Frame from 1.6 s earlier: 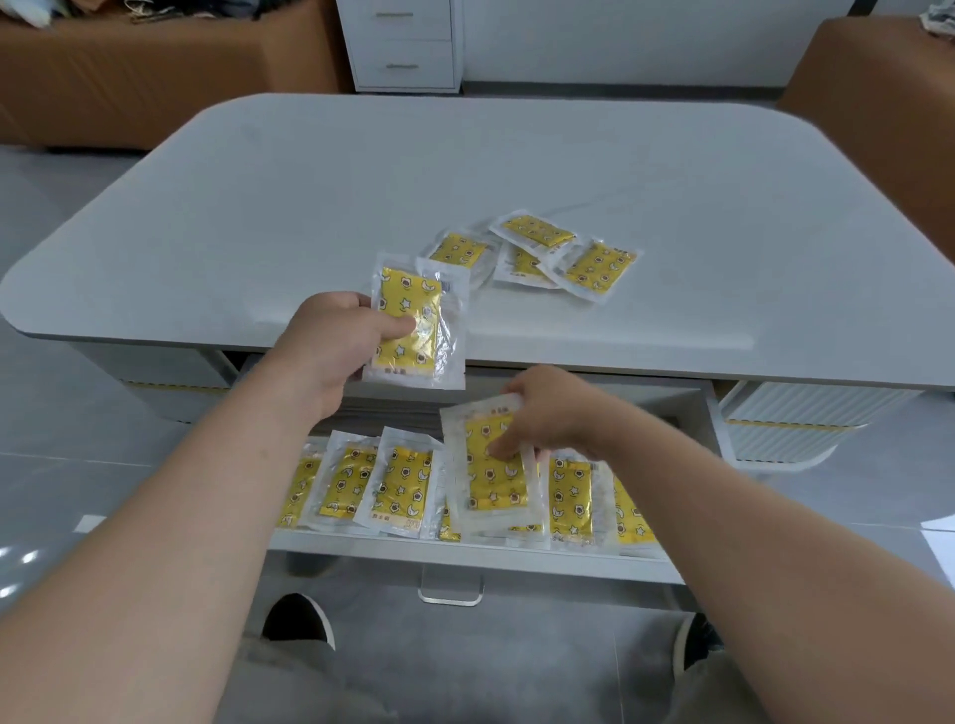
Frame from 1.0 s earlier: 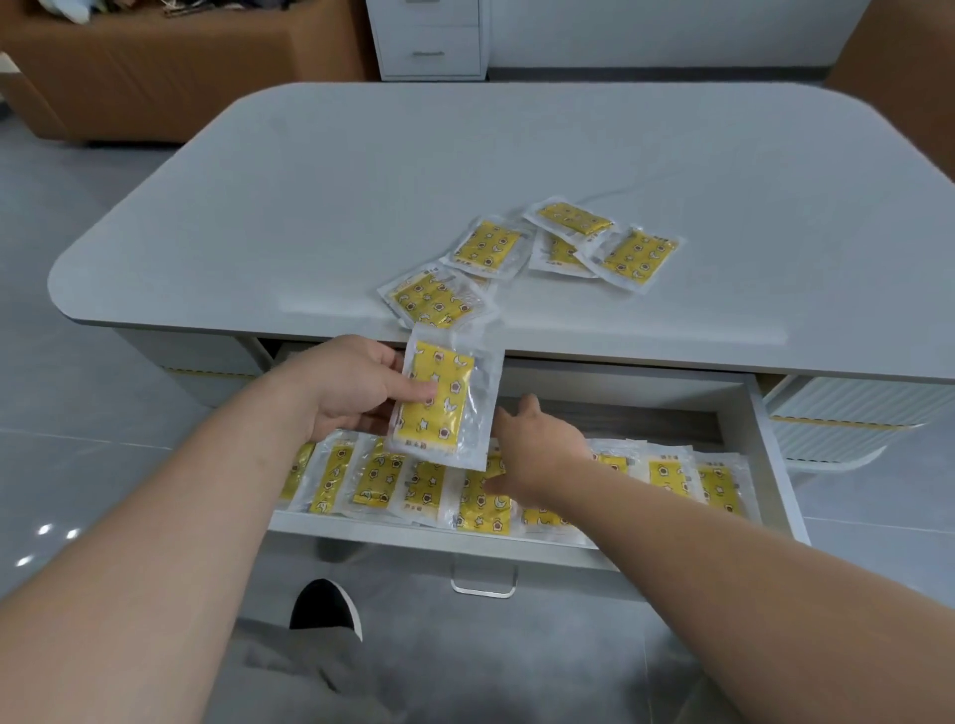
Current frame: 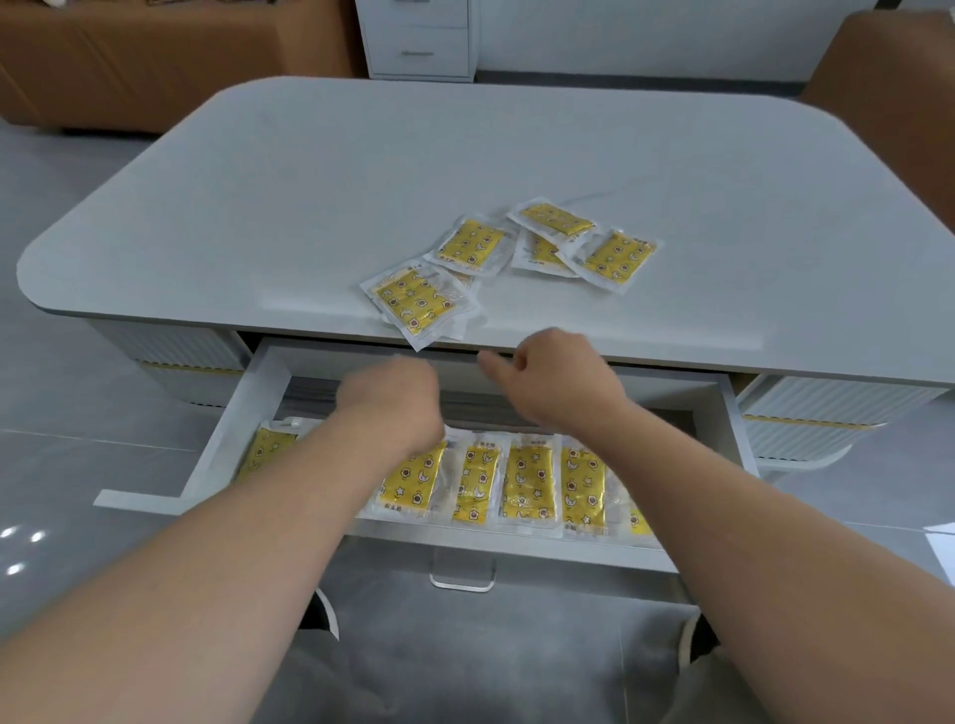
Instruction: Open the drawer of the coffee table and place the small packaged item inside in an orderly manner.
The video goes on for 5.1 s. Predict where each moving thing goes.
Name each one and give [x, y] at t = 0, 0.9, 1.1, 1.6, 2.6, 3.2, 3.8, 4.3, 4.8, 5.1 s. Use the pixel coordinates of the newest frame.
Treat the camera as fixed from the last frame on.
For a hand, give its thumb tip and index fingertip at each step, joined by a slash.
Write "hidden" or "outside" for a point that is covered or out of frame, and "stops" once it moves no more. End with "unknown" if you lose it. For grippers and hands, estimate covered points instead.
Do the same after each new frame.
yellow packet in clear wrapper: [413, 300] [416, 294] [426, 298] [418, 301] [365, 464] [370, 473] stops
yellow packet in clear wrapper: [618, 257] [575, 325] [575, 323] [541, 325] [430, 365] [379, 425] [331, 477] stops
yellow packet with printed back: hidden hidden hidden [442, 296] [442, 296] [442, 296] [442, 296] [442, 296] [444, 319] [443, 321]
yellow packet in clear wrapper: [546, 252] [546, 252] [546, 252] [546, 252] [546, 252] [546, 252] [546, 252] [546, 252] [546, 252] [540, 298]
left hand: [425, 421]/[414, 414] [451, 310]/[410, 303] [444, 316]/[417, 302] [423, 328]/[413, 289] [378, 462]/[343, 423] [267, 363]/[267, 364] [289, 311]/[302, 290] [327, 285]/[348, 256] [415, 351]/[440, 296] [432, 330]/[439, 309]
right hand: [485, 351]/[525, 390] [590, 312]/[601, 287] [577, 308]/[617, 285] [558, 310]/[571, 267] [444, 346]/[439, 302] [389, 403]/[372, 359] [352, 450]/[344, 431] [422, 334]/[432, 319] [521, 297]/[556, 270] [509, 312]/[542, 306]

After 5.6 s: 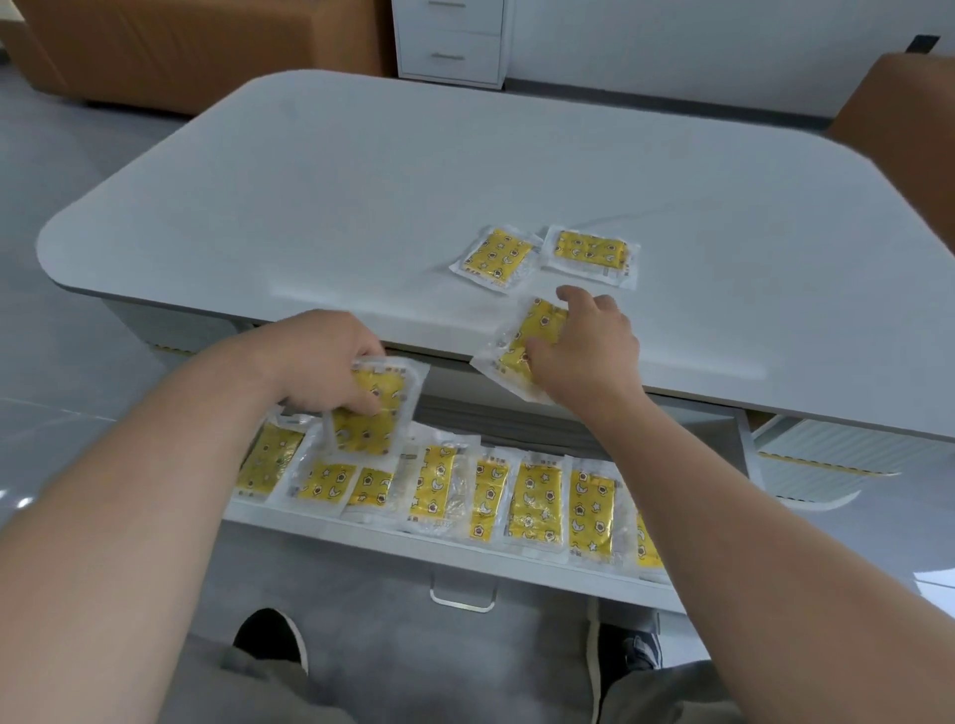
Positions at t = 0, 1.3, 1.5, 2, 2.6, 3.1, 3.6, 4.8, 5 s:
yellow packet with printed back: [372, 411] [270, 461] [259, 461] hidden hidden hidden hidden hidden hidden
yellow packet in clear wrapper: [534, 342] [351, 420] [336, 440] [249, 461] [272, 457] stops
yellow packet in clear wrapper: [497, 257] [497, 257] [497, 257] [497, 257] [497, 257] [497, 257] [497, 259] [496, 323] [496, 318]
yellow packet in clear wrapper: [591, 251] [591, 251] [591, 251] [591, 251] [591, 251] [580, 249] [595, 296] [624, 300] [628, 298]
left hand: [383, 410]/[381, 397] [295, 432]/[277, 402] [239, 378]/[248, 378] [248, 339]/[251, 338] [309, 285]/[311, 290] [445, 302]/[455, 274] [507, 314]/[490, 278] [498, 349]/[482, 300] [486, 357]/[487, 308]
right hand: [541, 337]/[562, 286] [364, 413]/[362, 375] [352, 431]/[353, 398] [284, 443]/[270, 422] [325, 403]/[317, 392] [557, 269]/[579, 247] [620, 314]/[617, 311] [614, 310]/[625, 306] [616, 312]/[625, 304]

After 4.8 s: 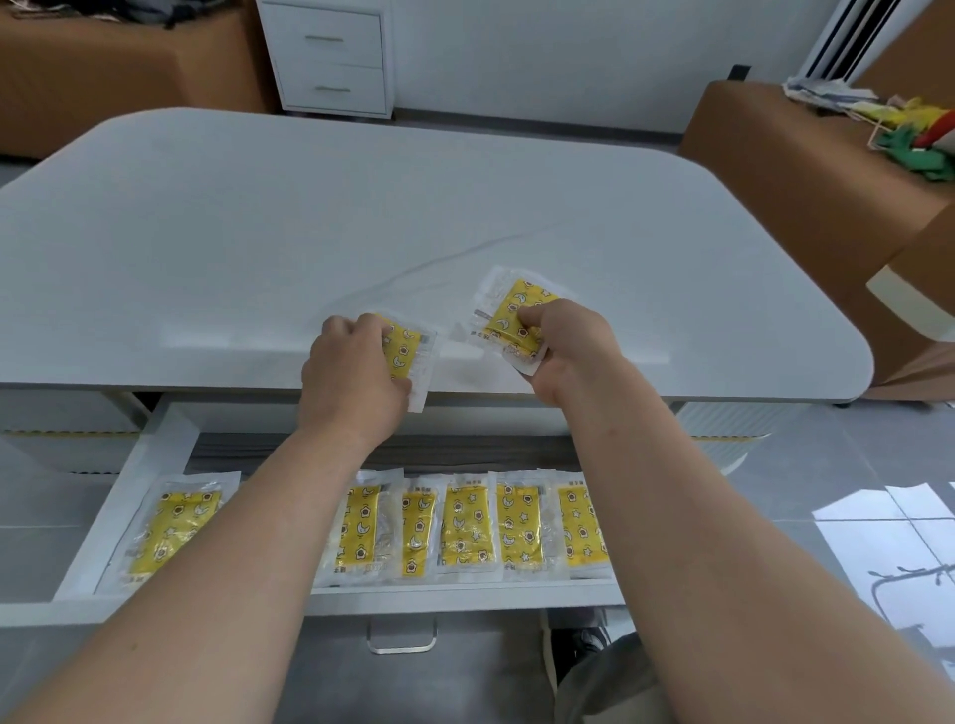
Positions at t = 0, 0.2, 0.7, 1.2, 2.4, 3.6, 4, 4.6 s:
yellow packet in clear wrapper: [401, 352] [400, 348] [340, 385] [240, 518] [231, 533] stops
yellow packet in clear wrapper: [518, 316] [520, 314] [454, 334] [371, 399] [301, 507] [302, 532] hidden hidden
left hand: [407, 378]/[384, 332] [396, 388]/[389, 339] [336, 365]/[302, 343] [218, 528]/[213, 485] [192, 457]/[199, 446] [386, 432]/[364, 376] [462, 609]/[443, 432] [417, 619]/[458, 445]
right hand: [510, 326]/[520, 321] [513, 329]/[519, 320] [455, 347]/[458, 338] [373, 392]/[390, 384] [320, 502]/[336, 494] [447, 415]/[468, 395] [514, 561]/[527, 489] [537, 626]/[521, 478]

